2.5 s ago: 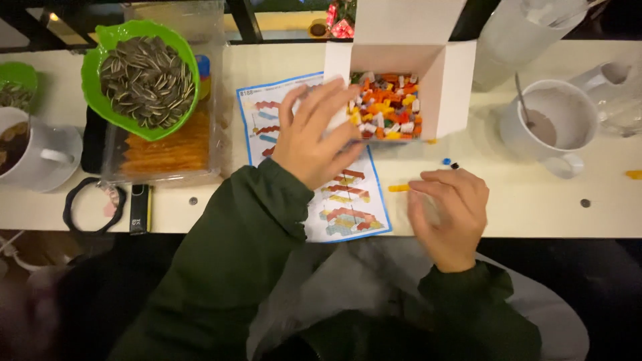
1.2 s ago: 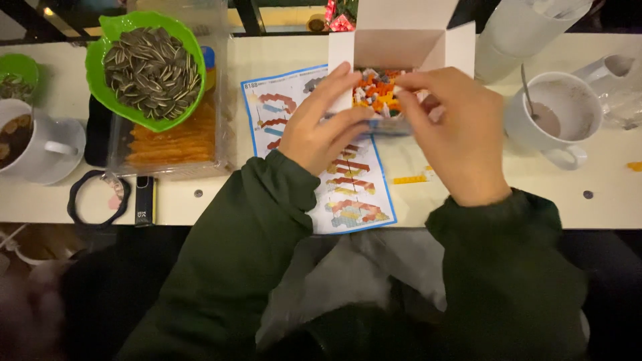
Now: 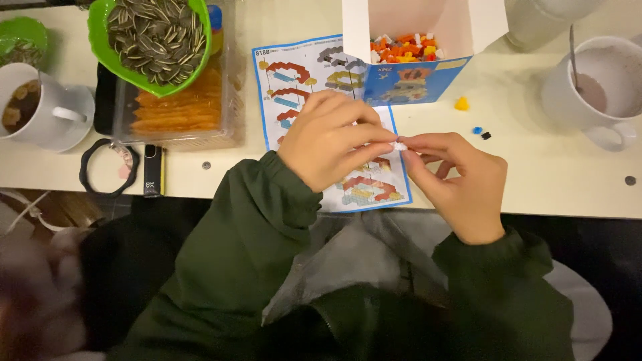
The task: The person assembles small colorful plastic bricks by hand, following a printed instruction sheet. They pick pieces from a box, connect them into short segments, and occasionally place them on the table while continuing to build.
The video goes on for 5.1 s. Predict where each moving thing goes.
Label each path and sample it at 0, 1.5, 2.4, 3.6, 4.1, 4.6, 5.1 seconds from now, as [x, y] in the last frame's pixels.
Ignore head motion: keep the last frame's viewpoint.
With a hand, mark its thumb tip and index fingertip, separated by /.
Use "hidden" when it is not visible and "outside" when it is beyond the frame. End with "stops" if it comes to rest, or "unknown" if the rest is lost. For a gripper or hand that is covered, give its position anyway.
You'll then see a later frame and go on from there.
small white brick: [399, 146] [402, 158] [404, 160] [407, 162] hidden hidden hidden
left hand: [389, 148]/[393, 138] [395, 159]/[398, 157] [399, 159]/[399, 161] [386, 222]/[389, 175] [394, 234]/[388, 178] [389, 228]/[394, 188] [390, 229]/[388, 177]
right hand: [409, 152]/[410, 144] [424, 157]/[427, 155] [419, 161]/[422, 158] [419, 167]/[419, 159] [423, 160]/[422, 163] [426, 162]/[429, 165] [418, 139]/[427, 95]

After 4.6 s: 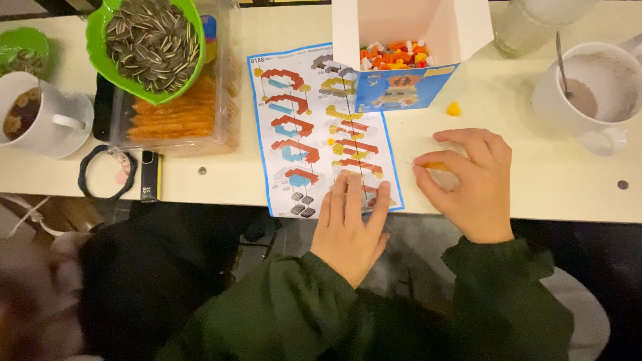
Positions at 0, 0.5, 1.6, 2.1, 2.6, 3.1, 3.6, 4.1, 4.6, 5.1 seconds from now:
open blue cardboard box of bricks: [401, 60] [401, 60] [419, 55] [418, 44] [412, 44] stops
long yellow and white brick assembly: [434, 165] hidden hidden hidden [445, 155] [445, 155] [445, 155] [430, 159] [420, 156] [423, 156]
small white brick: hidden hidden hidden hidden [446, 80] [422, 138] [405, 140] [398, 147] [401, 150] [404, 150]
left hand: [384, 227]/[387, 186] [385, 228]/[382, 176] [352, 94]/[335, 118] [349, 92]/[357, 101] [344, 39]/[345, 58] [390, 145]/[397, 121] [397, 143]/[399, 135] [395, 146]/[388, 144] [400, 150]/[393, 149] [399, 150]/[396, 146]
right hand: [419, 161]/[421, 164] [409, 137]/[416, 95] [407, 88]/[396, 71] [386, 62]/[386, 56] [444, 83]/[451, 82] [425, 137]/[428, 130] [415, 141]/[413, 137] [413, 157]/[417, 154] stops

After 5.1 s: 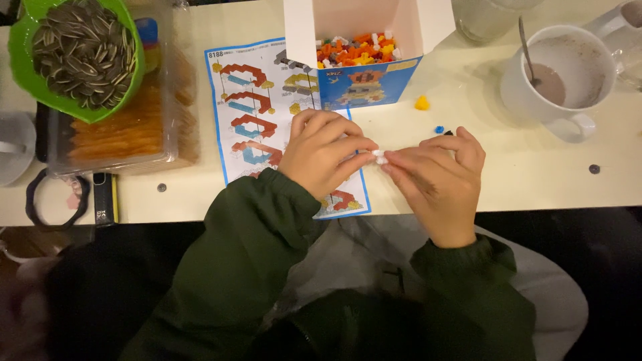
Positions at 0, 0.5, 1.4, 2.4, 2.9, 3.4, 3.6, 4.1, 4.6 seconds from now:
long yellow and white brick assembly: [393, 164] [394, 166] [394, 168] [393, 167] [406, 163] [409, 165] [409, 166] stops

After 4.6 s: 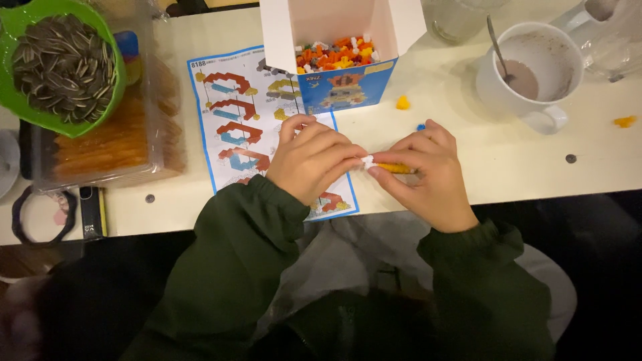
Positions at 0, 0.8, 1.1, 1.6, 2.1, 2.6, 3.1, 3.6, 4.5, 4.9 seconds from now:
small white brick: [367, 159] [368, 160] [368, 159] [368, 160] [369, 162] [368, 163] [366, 166] [366, 163] [357, 145] hidden
left hand: [363, 161]/[362, 152] [363, 162]/[363, 152] [364, 161]/[364, 153] [363, 160]/[362, 153] [364, 164]/[364, 153] [363, 165]/[366, 156] [364, 168]/[362, 159] [364, 164]/[360, 157] [346, 146]/[351, 142] [358, 158]/[362, 150]
right hand: [374, 168]/[375, 159] [373, 170]/[374, 154] [373, 169]/[375, 154] [373, 169]/[375, 154] [373, 172]/[374, 157] [372, 173]/[374, 160] [371, 175]/[373, 164] [371, 175]/[372, 162] [361, 160]/[366, 140] [364, 162]/[379, 136]

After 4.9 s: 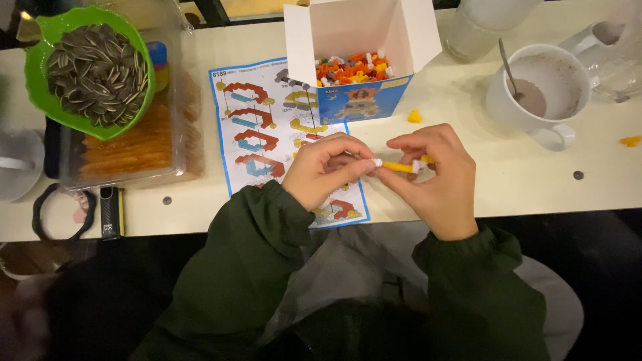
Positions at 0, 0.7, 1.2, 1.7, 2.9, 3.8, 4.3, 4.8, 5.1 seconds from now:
long yellow and white brick assembly: [398, 166] [395, 146] [401, 135] [379, 130] [376, 129] [379, 129] [382, 131] [376, 133] [374, 134]
left hand: [369, 165]/[373, 157] [363, 155]/[364, 147] [369, 162]/[372, 156] [374, 166]/[375, 164] [372, 165]/[370, 163] stops
right hand: [375, 168]/[390, 144] [371, 160]/[375, 154] [391, 157]/[384, 154] [389, 158]/[382, 164] [387, 158]/[380, 156] [385, 160]/[378, 154] [385, 162]/[378, 157] [382, 164]/[377, 159] [379, 163]/[376, 157]

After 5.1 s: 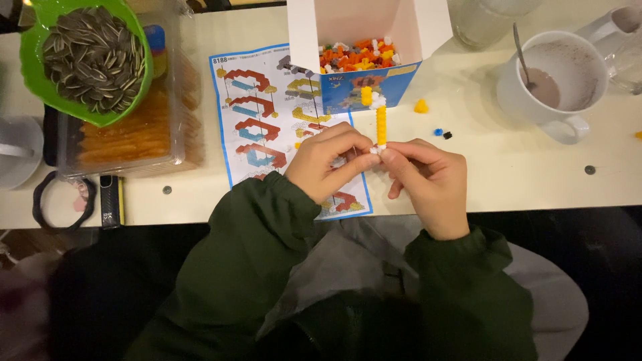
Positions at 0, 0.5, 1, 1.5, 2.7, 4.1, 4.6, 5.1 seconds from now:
open blue cardboard box of bricks: [365, 58] [365, 58] [365, 58] [365, 58] [365, 58] [365, 58] [365, 58] [382, 65]
long yellow and white brick assembly: [381, 123] [378, 126] [383, 124] [400, 149] [411, 172] stops
left hand: [374, 156]/[374, 156] [373, 156]/[373, 154] [376, 159]/[374, 154] [373, 168]/[369, 166] [305, 193]/[299, 169] [311, 195]/[300, 181] [312, 202]/[301, 182] [315, 202]/[302, 182]
right hand: [386, 154]/[382, 147] [383, 154]/[382, 148] [389, 151]/[379, 148] [494, 165]/[502, 148] [393, 227]/[434, 174] [419, 185]/[431, 171] [410, 73]/[396, 52] [397, 121]/[378, 113]

